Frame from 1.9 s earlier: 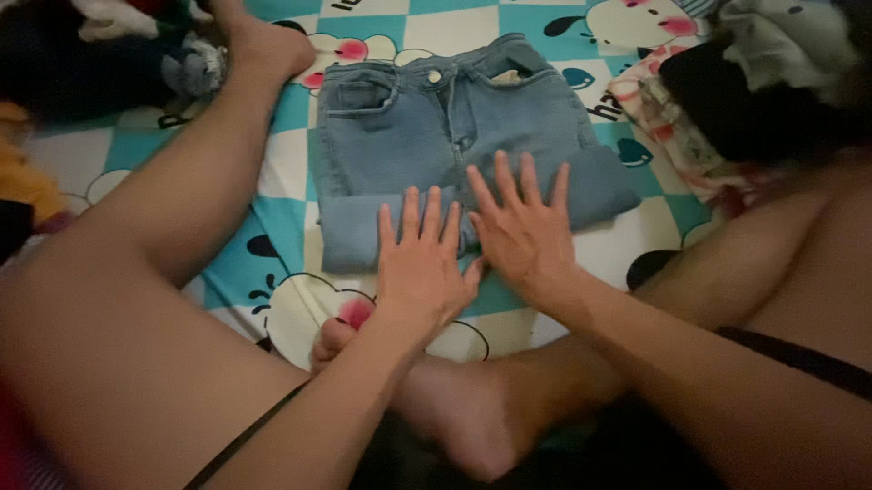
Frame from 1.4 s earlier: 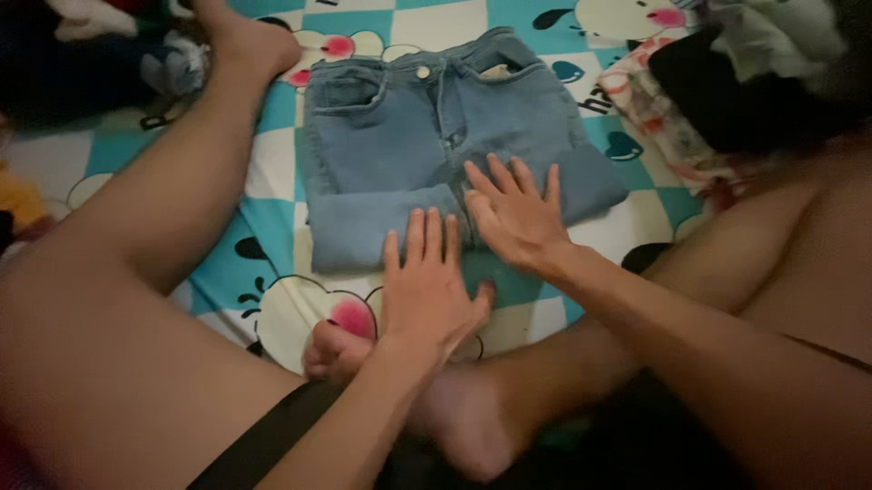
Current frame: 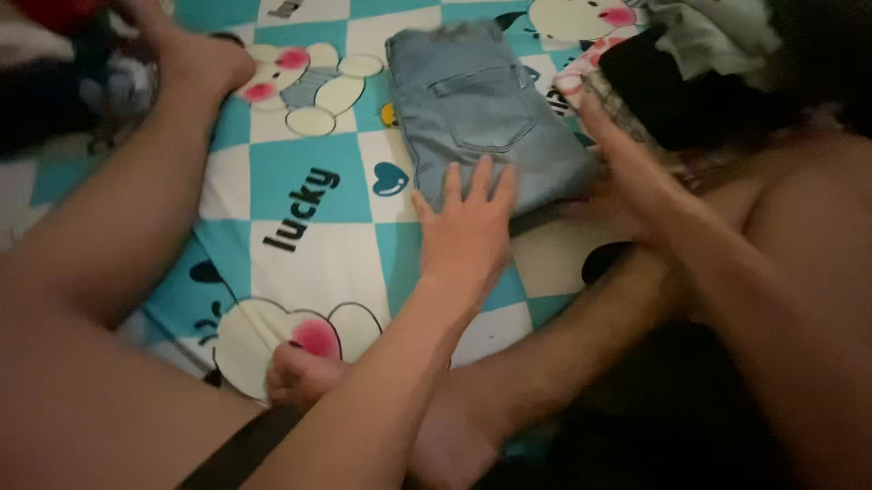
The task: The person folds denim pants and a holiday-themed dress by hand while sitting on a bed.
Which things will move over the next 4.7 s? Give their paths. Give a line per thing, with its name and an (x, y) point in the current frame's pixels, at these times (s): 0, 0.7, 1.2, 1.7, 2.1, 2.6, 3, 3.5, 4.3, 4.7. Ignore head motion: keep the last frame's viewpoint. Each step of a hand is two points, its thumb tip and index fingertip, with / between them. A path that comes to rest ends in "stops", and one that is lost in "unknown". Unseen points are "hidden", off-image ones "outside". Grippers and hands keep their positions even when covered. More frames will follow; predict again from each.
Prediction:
light blue jeans: (480, 125) (390, 197) (374, 200) (376, 201) (377, 198) (441, 210) (441, 207) (448, 206) (371, 199) (446, 192)
left hand: (492, 215)/(508, 173) (288, 299)/(246, 269) (307, 274)/(295, 298) (310, 274)/(303, 294) (297, 273)/(286, 291) (332, 240)/(298, 240) (325, 250)/(294, 244) (337, 224)/(293, 238) (364, 188)/(300, 179) (537, 240)/(500, 200)
right hand: (588, 95)/(557, 119) (363, 269)/(423, 273) (480, 148)/(483, 156) (475, 139)/(496, 145) (480, 115)/(483, 128) (568, 203)/(596, 208) (347, 213)/(360, 153) (369, 242)/(374, 198) (364, 138)/(322, 212) (465, 155)/(481, 190)

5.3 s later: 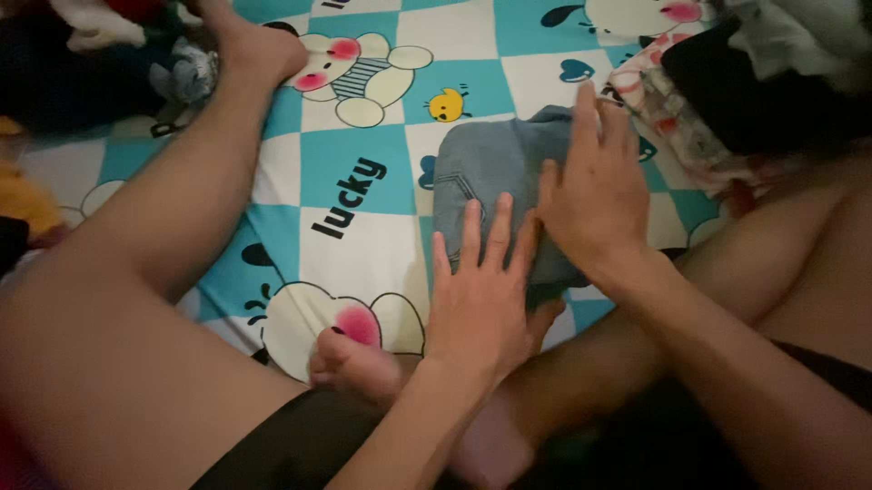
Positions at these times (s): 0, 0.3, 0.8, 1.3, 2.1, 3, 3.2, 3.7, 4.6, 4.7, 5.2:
light blue jeans: (511, 197) (510, 204) (510, 208) (511, 203) (510, 193) (496, 187) (500, 189) (498, 191) outside outside outside
left hand: (564, 302)/(535, 211) (563, 297)/(529, 209) (551, 327)/(523, 229) (571, 269)/(529, 207) (545, 256)/(491, 207) (499, 223)/(494, 231) (489, 232)/(493, 237) (479, 240)/(467, 267) (661, 20)/(594, 74) outside outside
right hand: (552, 158)/(586, 85) (484, 171)/(503, 126) (516, 121)/(523, 161) (551, 120)/(559, 127) (509, 177)/(546, 225) (533, 193)/(519, 219) (536, 198)/(525, 217) (528, 212)/(516, 223) (677, 7)/(702, 51) outside outside

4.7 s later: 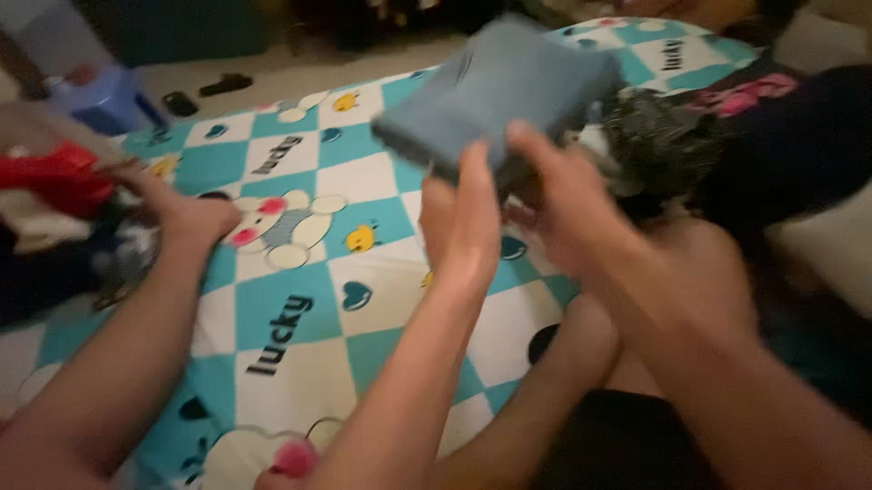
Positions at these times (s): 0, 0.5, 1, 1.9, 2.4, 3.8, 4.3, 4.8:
light blue jeans: (493, 98) (741, 93) (730, 98) hidden hidden hidden hidden hidden
dark blue cuffed jeans: (48, 279) (48, 279) (48, 279) (48, 279) (48, 279) (202, 285) (309, 310) (353, 297)
left hand: (483, 147)/(463, 168) (763, 106)/(672, 128) (683, 144)/(619, 135) (245, 268)/(244, 264) (164, 248)/(153, 247) (165, 347)/(173, 336) (224, 341)/(212, 362) (368, 350)/(407, 353)
right hand: (506, 124)/(511, 137) (702, 93)/(714, 128) (699, 136)/(693, 166) (274, 259)/(287, 259) (128, 245)/(102, 178) (353, 305)/(375, 327) (469, 308)/(487, 252) (405, 336)/(415, 302)

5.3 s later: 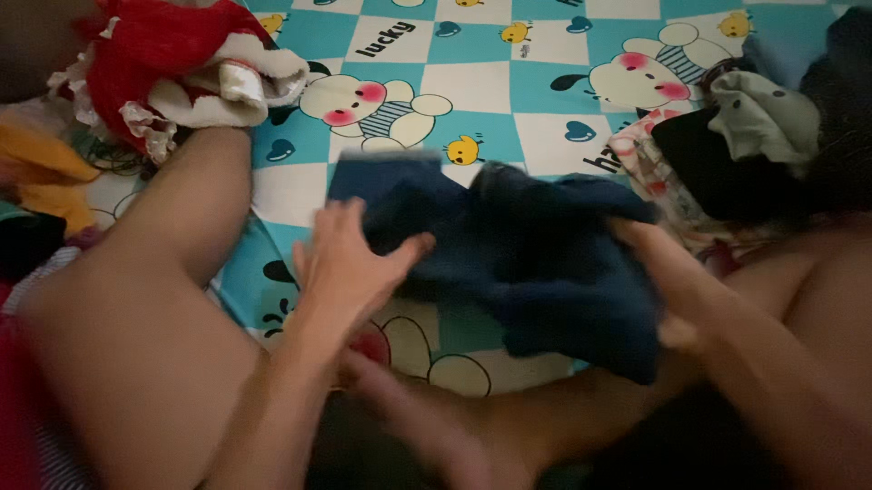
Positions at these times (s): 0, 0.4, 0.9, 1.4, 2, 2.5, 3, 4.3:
dark blue cuffed jeans: (511, 252) (512, 254) (497, 277) (508, 299) (514, 317) (504, 280) (478, 191) (475, 186)
left hand: (433, 225)/(356, 198) (401, 255)/(389, 212) (387, 230)/(386, 248) (377, 259)/(387, 252) (368, 246)/(368, 218) (354, 177)/(352, 162) (361, 202)/(325, 204) (303, 298)/(341, 253)
right hand: (576, 221)/(567, 236) (676, 226)/(663, 236) (610, 237)/(606, 270) (617, 219)/(599, 246) (641, 252)/(616, 239) (593, 193)/(603, 203) (587, 204)/(606, 203) (456, 295)/(438, 269)

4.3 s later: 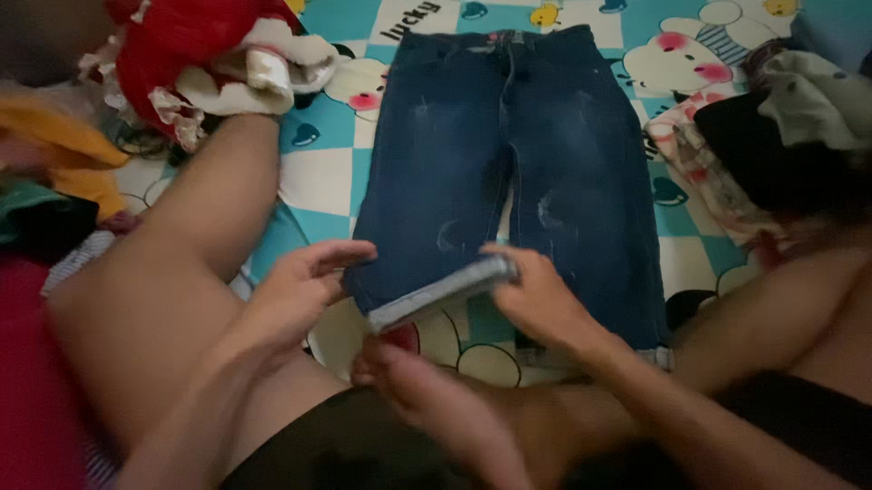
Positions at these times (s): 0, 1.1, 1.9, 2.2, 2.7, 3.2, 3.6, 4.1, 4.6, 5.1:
dark blue cuffed jeans: (511, 177) (509, 187) (506, 189) (513, 193) (517, 192) (520, 194) (518, 187) (511, 188) (515, 187) (519, 185)
left hand: (335, 289)/(373, 244) (361, 264)/(357, 289) (367, 265)/(322, 268) (371, 264)/(330, 267) (520, 345)/(563, 321) (504, 359)/(552, 312) (551, 288)/(555, 289) (546, 276)/(524, 276) (548, 288)/(525, 283) (548, 293)/(528, 283)
right hand: (489, 289)/(470, 261) (459, 262)/(481, 293) (410, 337)/(427, 264) (433, 328)/(461, 260) (674, 317)/(633, 292) (630, 337)/(626, 334) (655, 290)/(671, 293) (639, 271)/(651, 276) (632, 273)/(659, 246) (549, 309)/(553, 258)

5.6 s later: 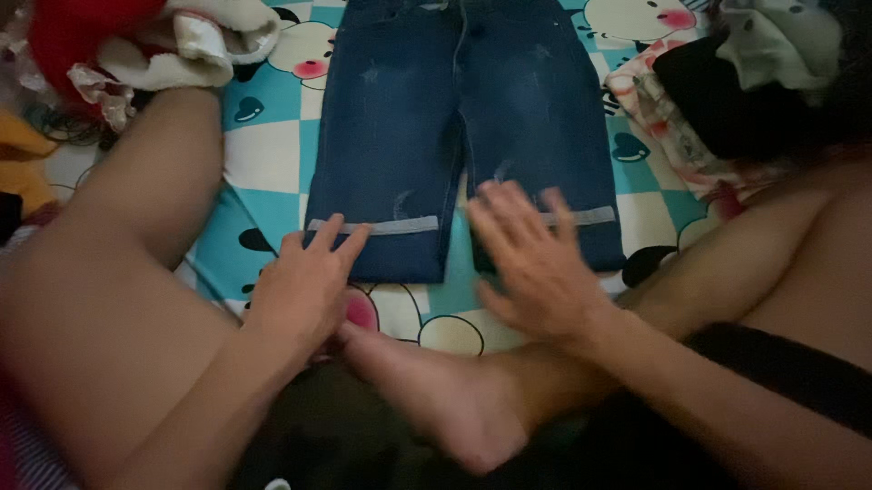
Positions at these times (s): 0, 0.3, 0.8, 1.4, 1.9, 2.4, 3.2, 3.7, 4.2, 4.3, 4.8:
left hand: (336, 278)/(364, 226) (336, 249)/(352, 227) (340, 246)/(329, 244) (338, 215)/(317, 226) (343, 221)/(308, 227) (340, 212)/(304, 218) (518, 269)/(531, 246) (549, 223)/(520, 243) (530, 211)/(492, 202) stops
right hand: (479, 287)/(470, 208) (426, 271)/(407, 227) (428, 211)/(440, 210) (426, 200)/(456, 183) (354, 276)/(369, 208) (393, 278)/(423, 189) (614, 234)/(595, 227) (648, 190)/(637, 168) (611, 177)/(651, 149) (594, 172)/(617, 132) (530, 249)/(546, 183)

